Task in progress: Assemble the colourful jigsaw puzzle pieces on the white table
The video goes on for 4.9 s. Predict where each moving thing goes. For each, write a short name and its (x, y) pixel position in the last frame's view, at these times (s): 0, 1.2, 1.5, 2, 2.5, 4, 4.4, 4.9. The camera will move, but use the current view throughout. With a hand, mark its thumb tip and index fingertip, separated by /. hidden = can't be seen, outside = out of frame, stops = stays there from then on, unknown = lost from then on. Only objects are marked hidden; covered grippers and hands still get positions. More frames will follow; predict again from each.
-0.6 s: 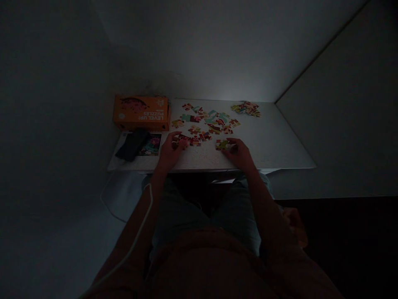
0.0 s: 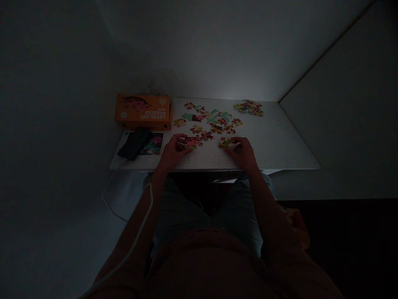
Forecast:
pink patterned puzzle piece: (191, 143) (206, 153) (206, 153) (206, 153) (206, 153) (202, 153) stops
brown and pink corner puzzle piece: (197, 118) (197, 118) (197, 118) (198, 118) (195, 147) (192, 152) (194, 155) (192, 156)
left hand: (191, 150)/(186, 138) (203, 134)/(204, 130) (195, 123)/(194, 117) (196, 120)/(196, 114) (192, 143)/(193, 141) (197, 155)/(197, 149) (191, 151)/(192, 145) (196, 153)/(193, 146)
right hand: (226, 148)/(229, 139) (223, 148)/(226, 140) (220, 149)/(223, 140) (219, 149)/(222, 140) (220, 149)/(226, 140) (208, 160)/(200, 154) (209, 161)/(202, 154) (206, 166)/(200, 157)

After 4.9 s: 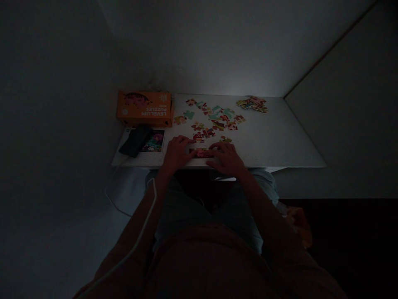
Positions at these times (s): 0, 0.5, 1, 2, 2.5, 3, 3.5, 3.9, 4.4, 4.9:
red patterned puzzle piece: (198, 138) (198, 138) (200, 135) (187, 131) (188, 134) (190, 135) (189, 136) (189, 136) (191, 136) (193, 137)
left hand: (197, 150)/(194, 143) (197, 150)/(196, 143) (208, 154)/(212, 143) (190, 140)/(191, 131) (188, 139)/(188, 131) (189, 139)/(186, 132) (187, 139)/(189, 133) (187, 140)/(189, 131) (192, 139)/(190, 131) (193, 142)/(191, 139)
right hand: (207, 163)/(202, 154) (206, 162)/(203, 153) (215, 149)/(213, 137) (228, 146)/(229, 141) (227, 146)/(230, 142) (227, 146)/(228, 143) stops

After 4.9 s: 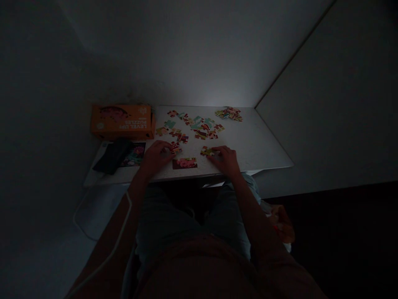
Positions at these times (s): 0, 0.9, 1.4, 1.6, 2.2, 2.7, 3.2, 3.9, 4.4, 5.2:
yellow-green puzzle piece: (207, 152) (209, 150) (207, 152) (209, 152) (211, 149) (214, 147) stops
red patterned puzzle piece: (175, 149) (174, 147) (174, 148) (174, 147) (173, 147) (171, 146) (169, 145) stops
red and yellow puzzle piece: (201, 135) (201, 135) (201, 135) (201, 135) (201, 135) (201, 135) (200, 136) (207, 151) (201, 160) (201, 162)
left hand: (175, 153)/(173, 150) (172, 152)/(172, 149) (171, 153)/(171, 148) (171, 153)/(171, 147) (170, 153)/(170, 144) (169, 151)/(168, 143) (167, 149)/(167, 141) (170, 149)/(169, 139) (170, 149)/(166, 141) (169, 148)/(166, 142)
right hand: (208, 154)/(208, 151) (210, 156)/(211, 147) (212, 155)/(212, 153) (214, 154)/(213, 153) (218, 152)/(215, 152) (214, 155)/(211, 152) (199, 139)/(202, 135) (207, 148)/(211, 147) (201, 159)/(207, 156) (199, 162)/(201, 158)

